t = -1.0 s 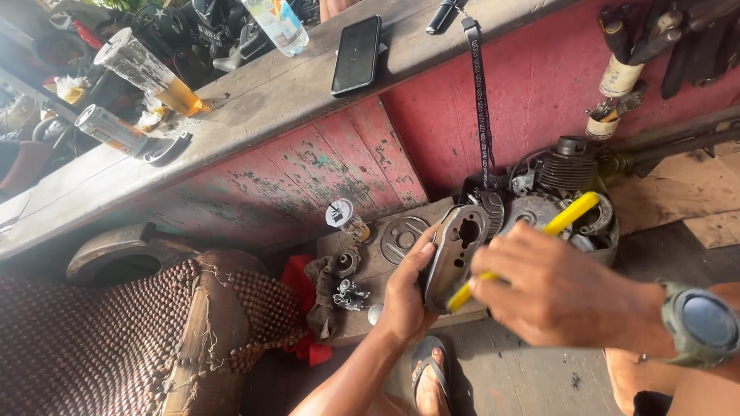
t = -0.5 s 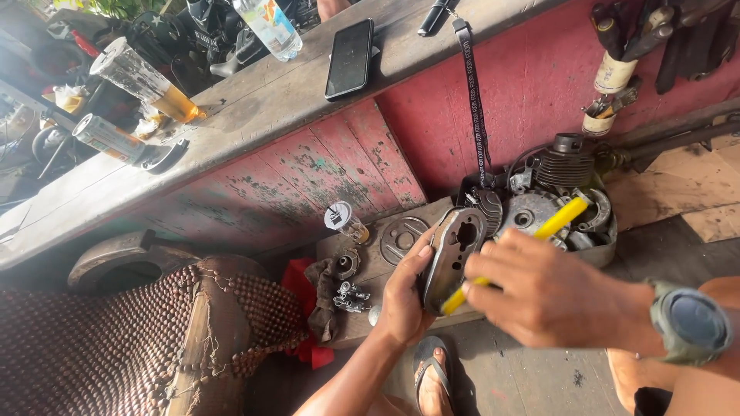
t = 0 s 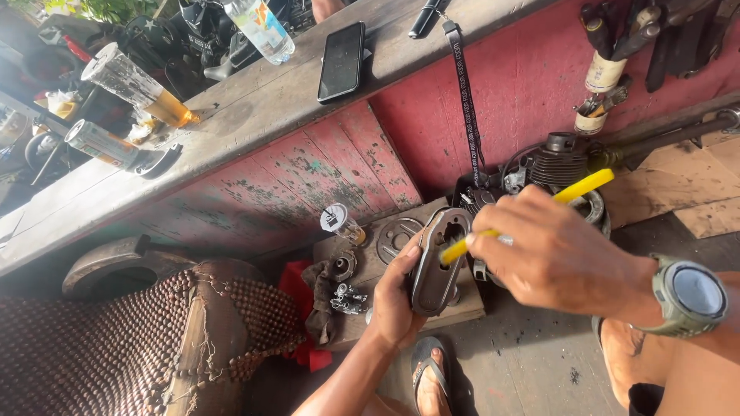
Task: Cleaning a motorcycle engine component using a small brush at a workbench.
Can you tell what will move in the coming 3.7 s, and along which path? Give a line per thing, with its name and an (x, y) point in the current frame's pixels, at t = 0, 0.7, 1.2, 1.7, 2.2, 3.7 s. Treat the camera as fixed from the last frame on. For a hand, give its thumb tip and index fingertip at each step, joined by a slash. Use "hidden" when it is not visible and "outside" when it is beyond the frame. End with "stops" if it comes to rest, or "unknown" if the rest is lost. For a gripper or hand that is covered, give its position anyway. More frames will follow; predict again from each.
yellow toothbrush: (527, 215) (504, 254) (537, 204) (559, 183) (537, 207) (541, 200)
right hand: (479, 245)/(480, 251) (465, 288)/(461, 289) (490, 231)/(482, 234) (493, 200)/(503, 204) (483, 227)/(490, 227) (487, 216)/(488, 219)

